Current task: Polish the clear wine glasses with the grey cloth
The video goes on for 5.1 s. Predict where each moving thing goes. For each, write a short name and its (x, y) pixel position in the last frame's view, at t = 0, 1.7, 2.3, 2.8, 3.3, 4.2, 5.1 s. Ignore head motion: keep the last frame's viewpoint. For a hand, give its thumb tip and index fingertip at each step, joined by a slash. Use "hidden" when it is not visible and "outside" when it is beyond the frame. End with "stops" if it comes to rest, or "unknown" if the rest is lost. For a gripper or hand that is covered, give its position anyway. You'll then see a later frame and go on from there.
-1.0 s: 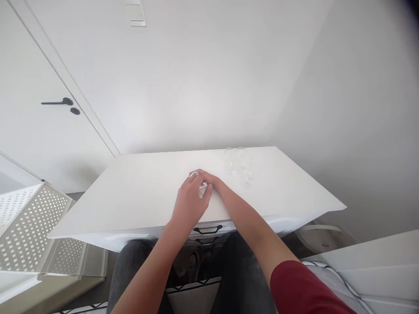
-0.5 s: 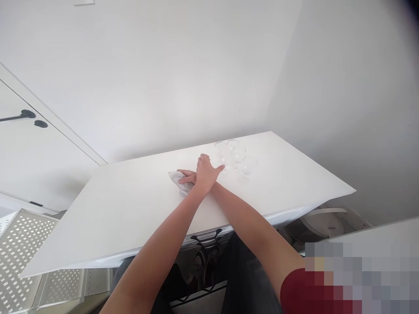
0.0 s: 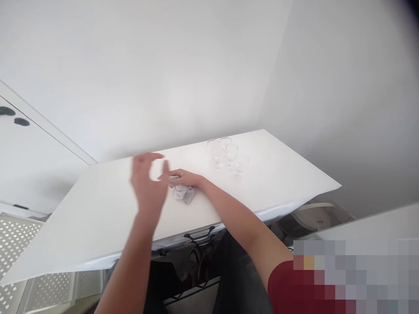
grey cloth: (183, 190) (231, 172) (211, 173) (189, 181) (181, 182) (162, 185) (191, 154)
clear wine glass: (237, 166) (237, 166) (237, 166) (237, 166) (237, 166) (167, 193) (176, 156)
clear wine glass: hidden (207, 158) (172, 168) (133, 177) (125, 180) (115, 186) (115, 186)
clear wine glass: hidden (204, 148) (168, 159) (127, 169) (119, 171) (116, 174) (116, 174)
clear wine glass: hidden (228, 154) (204, 156) (176, 162) (168, 163) (142, 171) (139, 171)
clear wine glass: hidden (223, 144) (202, 147) (175, 153) (167, 153) (139, 160) (140, 160)
left hand: (169, 165)/(167, 160) (209, 169)/(203, 163) (175, 179)/(170, 175) (140, 189)/(138, 186) (134, 190)/(133, 189) (140, 198)/(157, 192) (172, 154)/(171, 151)
right hand: (175, 184)/(168, 185) (230, 170)/(224, 163) (209, 176)/(206, 167) (178, 177)/(179, 172) (176, 176)/(175, 170) (157, 187)/(153, 177) (189, 156)/(195, 151)

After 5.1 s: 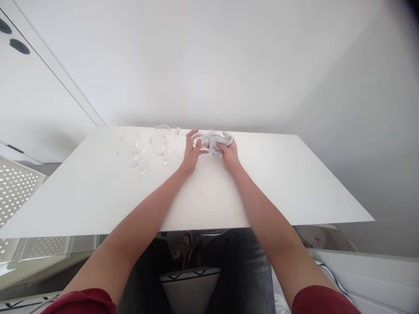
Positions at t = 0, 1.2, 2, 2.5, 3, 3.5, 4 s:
grey cloth: (218, 141) (213, 147) (216, 147) (243, 139) (234, 137) (220, 133) (230, 136)
clear wine glass: (196, 138) (204, 142) (204, 146) (233, 131) (214, 145) (217, 142) (219, 143)
left hand: (202, 138)/(198, 132) (210, 145)/(210, 139) (213, 145)/(207, 143) (207, 141)/(215, 146) (218, 150)/(213, 160) stops
right hand: (217, 143)/(222, 139) (212, 154)/(214, 132) (220, 142)/(217, 141) (242, 135)/(245, 132) (244, 133)/(233, 127) (215, 143)/(213, 138) (244, 133)/(232, 132)

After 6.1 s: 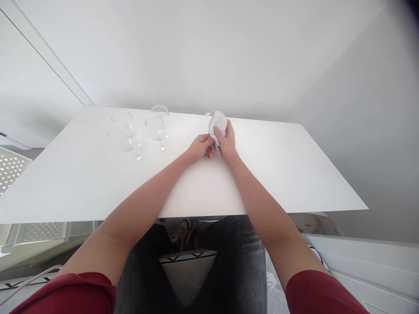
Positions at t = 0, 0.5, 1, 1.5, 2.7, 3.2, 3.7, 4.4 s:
grey cloth: (224, 127) (222, 127) (225, 130) (228, 127) (232, 125) (216, 127) (221, 127) (222, 136)
clear wine glass: (214, 129) (218, 132) (220, 136) (221, 134) (219, 130) (214, 128) (219, 130) (237, 121)
left hand: (220, 132)/(213, 145) (219, 131)/(213, 146) (221, 138)/(214, 152) (222, 139)/(216, 152) (217, 130)/(211, 148) (218, 131)/(215, 144) (216, 143)/(212, 151) (211, 128)/(214, 128)

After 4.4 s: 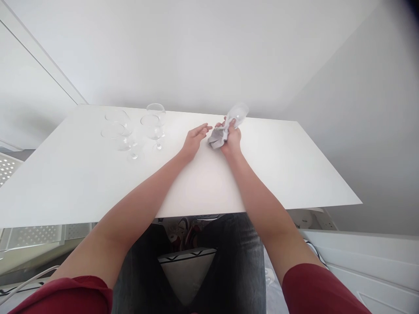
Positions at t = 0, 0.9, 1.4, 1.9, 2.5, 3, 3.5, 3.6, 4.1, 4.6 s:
grey cloth: (219, 134) (206, 144) (206, 142) (217, 133) (230, 123) (237, 131) (212, 128) (209, 129) (208, 141) (211, 138)
clear wine glass: (234, 119) (198, 132) (197, 128) (207, 129) (203, 126) (209, 135) (200, 128) (197, 128) (195, 127) (203, 127)
left hand: (208, 127)/(210, 127) (197, 117)/(201, 122) (202, 120)/(200, 121) (206, 120)/(200, 120) (200, 118)/(202, 119) (205, 119)/(210, 126) (197, 117)/(198, 119) (193, 116)/(196, 120) (191, 116)/(191, 116) (194, 116)/(199, 116)
right hand: (233, 111)/(224, 121) (202, 134)/(203, 146) (200, 136)/(202, 143) unknown

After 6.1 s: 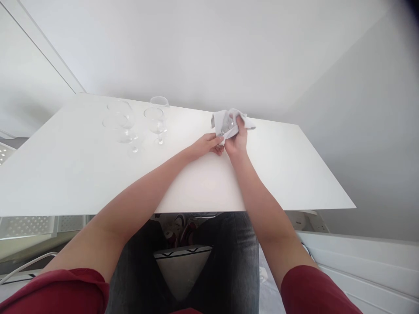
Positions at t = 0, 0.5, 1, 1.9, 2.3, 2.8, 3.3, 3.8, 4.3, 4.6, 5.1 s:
grey cloth: hidden (235, 120) (219, 125) (208, 137) (214, 138) (225, 126) (227, 126) (225, 124) (226, 124) (221, 127) (224, 124)
clear wine glass: (227, 127) (227, 123) (226, 117) (201, 124) (202, 125) (207, 127) (208, 142) (210, 141) (209, 142) (207, 142) (210, 141)
left hand: (228, 136)/(225, 144) (219, 125)/(218, 136) (221, 125)/(216, 127) (210, 118)/(205, 114) (203, 114)/(206, 119) (202, 111)/(210, 121) (219, 118)/(217, 132) (219, 122)/(210, 129) (223, 130)/(215, 129) (224, 135)/(214, 131) (222, 128)/(215, 135)

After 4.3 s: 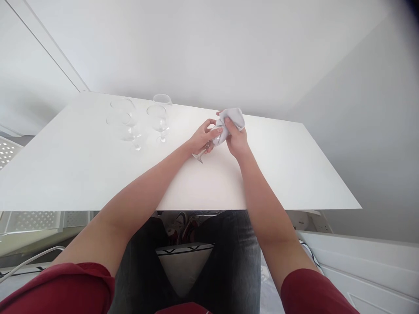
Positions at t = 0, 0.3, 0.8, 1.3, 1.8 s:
grey cloth: (230, 122) (224, 125) (228, 122) (245, 118) (230, 117)
clear wine glass: (212, 140) (210, 140) (214, 139) (211, 126) (212, 121)
left hand: (226, 128)/(218, 127) (228, 133)/(217, 129) (226, 126)/(218, 133) (216, 115)/(214, 115) (212, 115)/(216, 111)
right hand: (229, 116)/(217, 117) (225, 121)/(221, 124) (229, 117)/(222, 120) (249, 112)/(237, 108) (237, 112)/(221, 111)

